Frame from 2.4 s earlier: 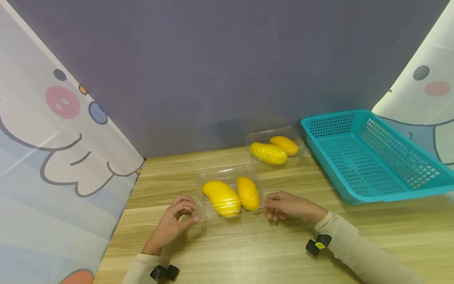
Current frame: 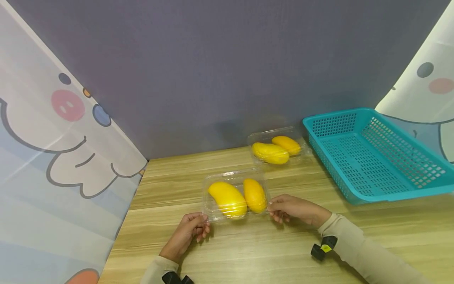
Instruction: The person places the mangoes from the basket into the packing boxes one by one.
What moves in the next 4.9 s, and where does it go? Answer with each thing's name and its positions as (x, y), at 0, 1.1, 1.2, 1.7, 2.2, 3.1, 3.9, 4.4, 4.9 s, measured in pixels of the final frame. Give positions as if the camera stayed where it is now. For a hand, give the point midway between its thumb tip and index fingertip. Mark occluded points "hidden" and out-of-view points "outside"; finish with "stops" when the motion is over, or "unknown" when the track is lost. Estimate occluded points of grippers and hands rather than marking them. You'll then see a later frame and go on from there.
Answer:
clear plastic box with two mangoes: (236, 196) (236, 196) (235, 196) (235, 195) (235, 195) (235, 193) (230, 190) (224, 179) (222, 171)
left hand: (206, 225) (206, 225) (206, 224) (205, 224) (205, 221) (238, 210) (232, 206) (225, 194) (222, 183)

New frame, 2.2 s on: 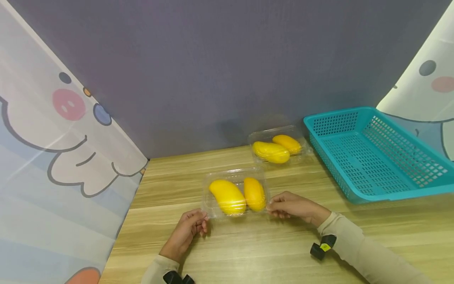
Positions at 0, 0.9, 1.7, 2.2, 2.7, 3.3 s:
clear plastic box with two mangoes: (236, 194) (235, 192) (231, 189) (224, 179) (222, 170) (221, 161)
left hand: (205, 220) (238, 209) (233, 205) (226, 194) (223, 182) (222, 171)
right hand: (272, 216) (270, 214) (271, 212) (270, 218) (268, 221) (258, 231)

